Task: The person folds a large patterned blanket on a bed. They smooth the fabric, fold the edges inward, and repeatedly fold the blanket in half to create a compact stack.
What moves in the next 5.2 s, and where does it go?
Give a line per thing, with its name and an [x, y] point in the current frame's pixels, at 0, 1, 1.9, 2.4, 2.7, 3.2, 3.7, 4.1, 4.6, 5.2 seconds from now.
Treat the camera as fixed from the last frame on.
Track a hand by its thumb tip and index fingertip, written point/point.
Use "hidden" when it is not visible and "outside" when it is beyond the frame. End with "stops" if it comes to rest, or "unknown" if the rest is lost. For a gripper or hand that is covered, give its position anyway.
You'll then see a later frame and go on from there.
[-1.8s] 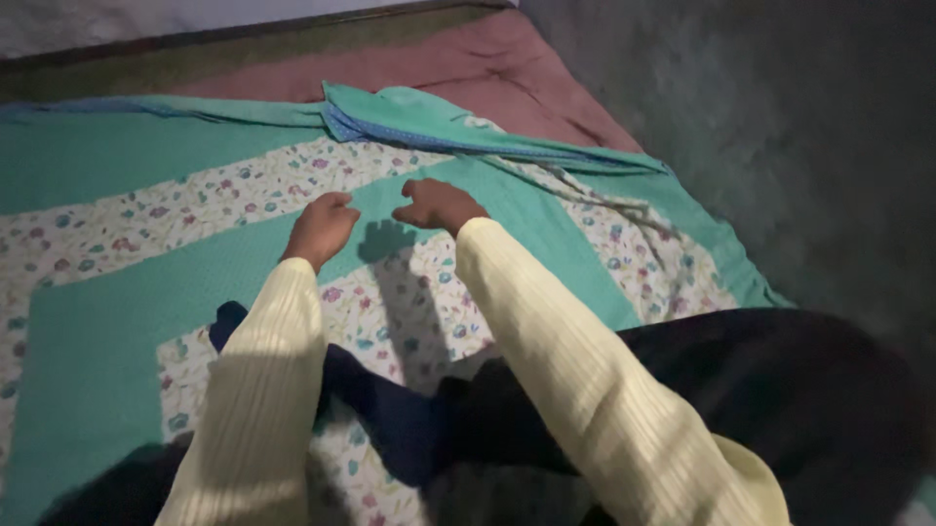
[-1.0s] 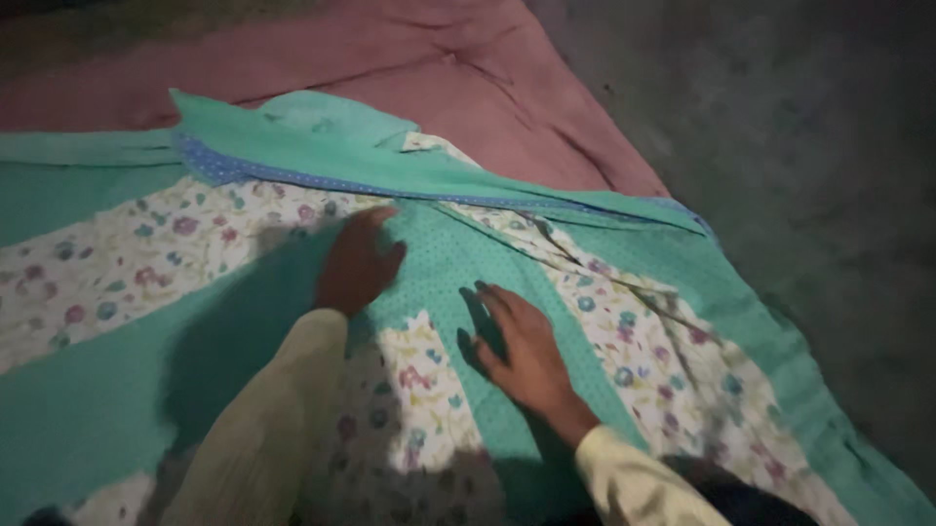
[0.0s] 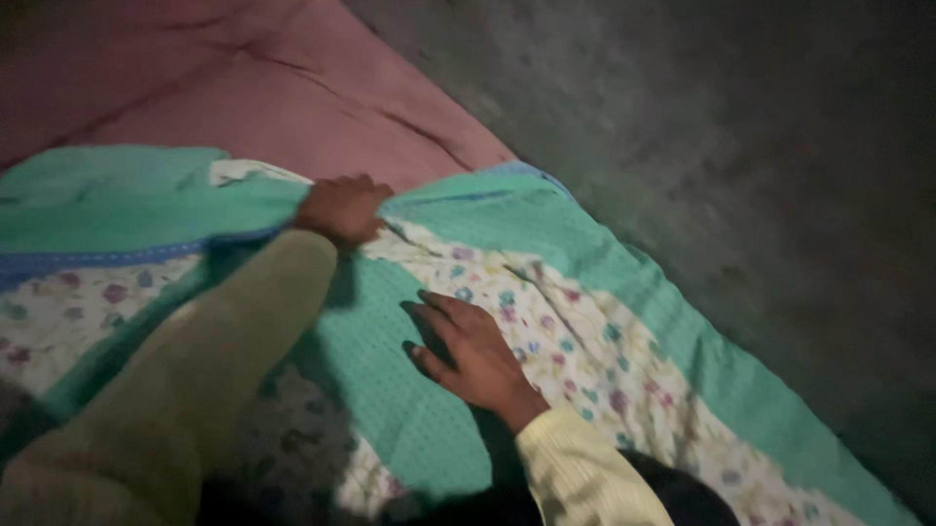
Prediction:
green floral patterned bedsheet: [409, 336] [394, 297] [405, 314] [418, 312] [427, 297] [428, 280] [427, 286] [432, 291] [461, 316] [440, 322]
left hand: [380, 231]/[388, 191] [413, 125]/[423, 100] [396, 141]/[398, 120] [402, 121]/[402, 91] [411, 133]/[418, 82] [423, 76]/[431, 67] [416, 84]/[412, 68] [491, 170]/[481, 169] [463, 170]/[460, 166] [479, 152]/[476, 148]
right hand: [421, 353]/[415, 302] [396, 230]/[416, 184] [429, 200]/[468, 175] [447, 178]/[463, 156] [471, 164]/[481, 144] [447, 169]/[490, 168] [406, 184]/[443, 176] [402, 176]/[449, 174] [531, 190]/[545, 196] [485, 144]/[492, 166]

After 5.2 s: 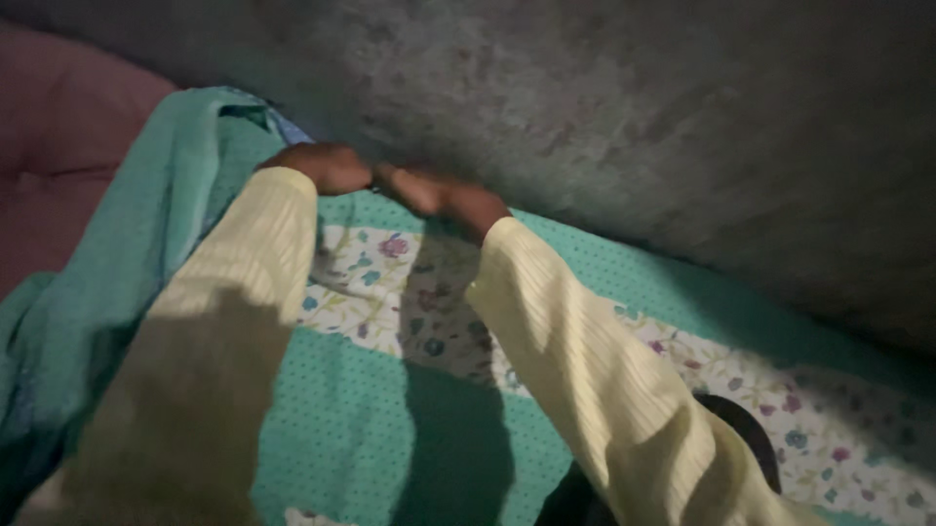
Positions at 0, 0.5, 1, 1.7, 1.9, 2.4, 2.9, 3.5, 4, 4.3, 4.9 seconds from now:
green floral patterned bedsheet: [402, 358] [395, 351] [413, 343] [372, 335] [385, 320] [334, 307] [298, 347] stops
left hand: [370, 176]/[363, 172] [370, 243]/[338, 200] [381, 229]/[346, 165] [85, 393]/[10, 373] outside [15, 276]/outside [369, 374]/[337, 318] outside outside outside outside
right hand: [380, 170]/[392, 186] [395, 170]/[403, 177] [394, 251]/[384, 194] [236, 391]/[222, 344] [199, 419]/[179, 376] [197, 423]/[184, 372] [368, 348]/[296, 331] [374, 354]/[286, 346] [97, 465]/[99, 343] outside/[15, 344] outside

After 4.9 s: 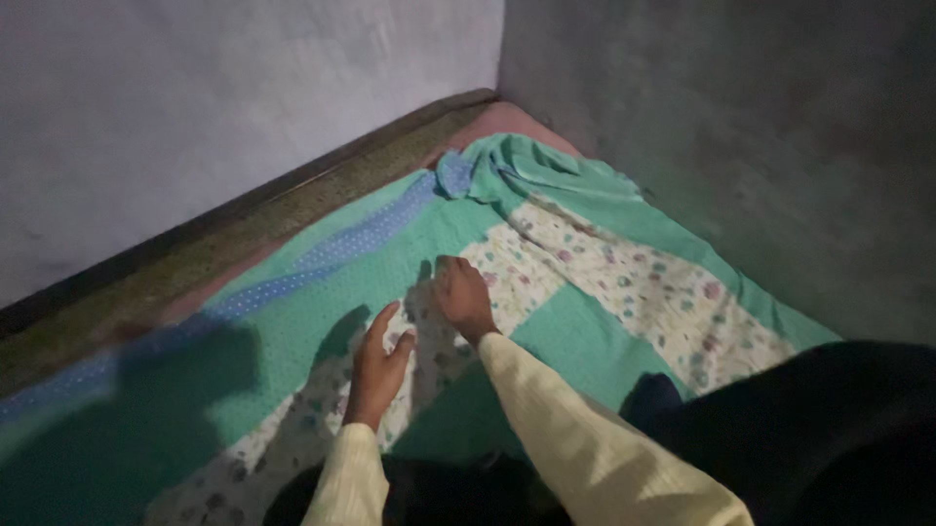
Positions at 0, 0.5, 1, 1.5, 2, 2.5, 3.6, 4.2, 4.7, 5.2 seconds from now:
green floral patterned bedsheet: [468, 351] [468, 351] [508, 311] [500, 295] [484, 312] [471, 293] [490, 277] [485, 300] [487, 312] [493, 295]
left hand: [410, 334]/[396, 303] [455, 256]/[444, 226] [454, 141]/[439, 112] [474, 109]/[466, 79] [468, 159]/[459, 139] [459, 121]/[453, 102] [487, 105]/[474, 111] [497, 127]/[488, 152] [485, 129]/[474, 139] [494, 53]/[487, 47]
right hand: [434, 281]/[440, 256] [514, 263]/[519, 226] [518, 247]/[522, 216] [485, 173]/[498, 149] [472, 143]/[506, 135] [486, 98]/[499, 115] [529, 82]/[517, 134] [537, 99]/[529, 132] [580, 145]/[573, 185] [587, 157]/[586, 196]

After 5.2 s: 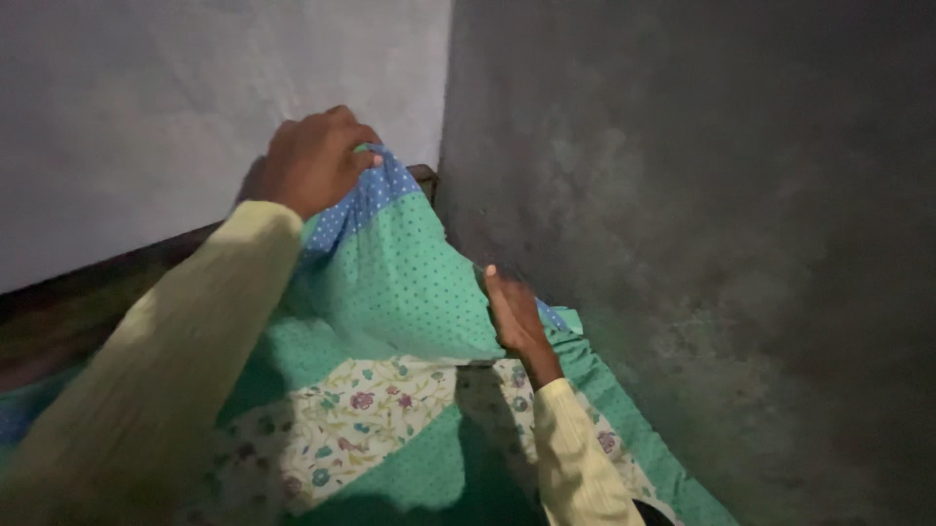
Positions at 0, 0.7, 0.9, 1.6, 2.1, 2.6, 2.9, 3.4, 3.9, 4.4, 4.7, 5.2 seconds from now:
green floral patterned bedsheet: [409, 380] [429, 408] [424, 411] [419, 418] [419, 427] [420, 420] [422, 410] [430, 401] [441, 400] [435, 393] [434, 371] [437, 367]
left hand: [371, 165]/[370, 153] [463, 242]/[447, 258] [448, 242]/[440, 260] [443, 254]/[422, 231] [442, 261]/[427, 263] [432, 255]/[415, 266] [416, 244]/[411, 259] [398, 228]/[393, 246] [401, 215]/[390, 249] [406, 212]/[406, 238] [402, 160]/[407, 156] [418, 169]/[417, 172]
right hand: [492, 268]/[498, 302] [471, 272]/[478, 296] [497, 267]/[493, 272] [562, 270]/[578, 251] [554, 275]/[559, 276] [500, 271]/[499, 269] [490, 276]/[492, 288] [514, 269]/[516, 270] [536, 316]/[539, 306] [514, 278]/[511, 273] [511, 265]/[512, 245] [520, 235]/[527, 247]

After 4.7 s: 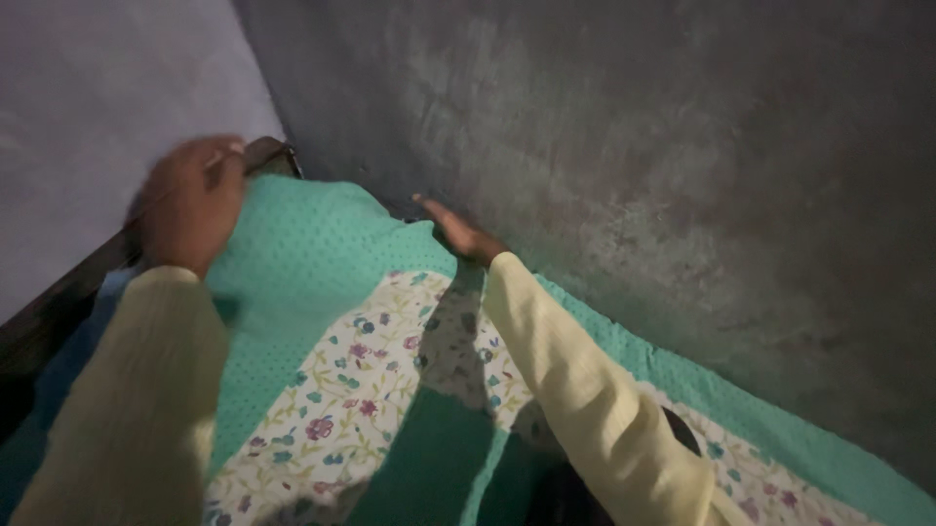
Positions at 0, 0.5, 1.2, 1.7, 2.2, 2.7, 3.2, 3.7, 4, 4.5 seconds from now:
green floral patterned bedsheet: [388, 365] [387, 359] [382, 351] [384, 348] [371, 354] [332, 386] [321, 317] stops
left hand: [234, 151]/[238, 142] [262, 154]/[263, 157] [231, 140]/[245, 185] [230, 140]/[233, 165] [246, 164]/[252, 182] [281, 195]/[256, 211] [439, 101]/[414, 69] [331, 176]/[311, 129] [317, 273]/[238, 245] [84, 274]/[16, 257]
right hand: [422, 222]/[413, 197] [418, 187]/[430, 194] [414, 214]/[418, 236] [408, 207]/[412, 238] [294, 238]/[307, 175] [306, 225]/[327, 187] [471, 162]/[467, 118] [394, 186]/[381, 144] [390, 192]/[376, 147] [376, 207]/[365, 158]

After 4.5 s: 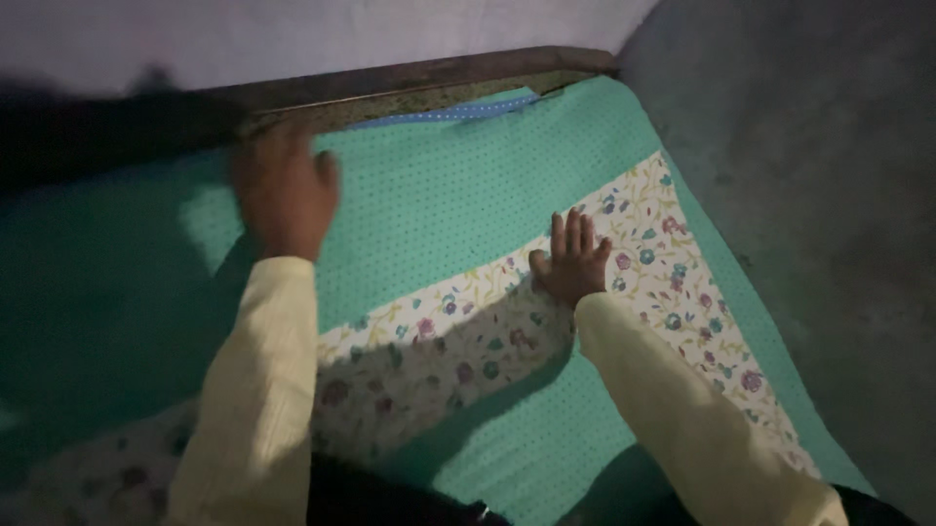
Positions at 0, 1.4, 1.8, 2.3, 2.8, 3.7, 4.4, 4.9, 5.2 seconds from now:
green floral patterned bedsheet: [431, 314] [465, 276] [452, 271] [429, 277] [427, 282] [398, 304] [400, 305] [395, 298] [393, 300]
left hand: [326, 155]/[308, 124] [358, 142]/[351, 140] [336, 144]/[326, 139] [326, 148]/[315, 135] [363, 167]/[341, 162] [342, 203]/[335, 230] [340, 193]/[335, 227] [335, 190]/[331, 230] [332, 187]/[328, 184]
right hand: [538, 257]/[560, 216] [373, 253]/[381, 208] [353, 207]/[374, 146] [356, 213]/[376, 151] [354, 231]/[383, 185] [406, 156]/[407, 137] [418, 146]/[441, 138] [372, 154]/[393, 157] [335, 179]/[346, 198]

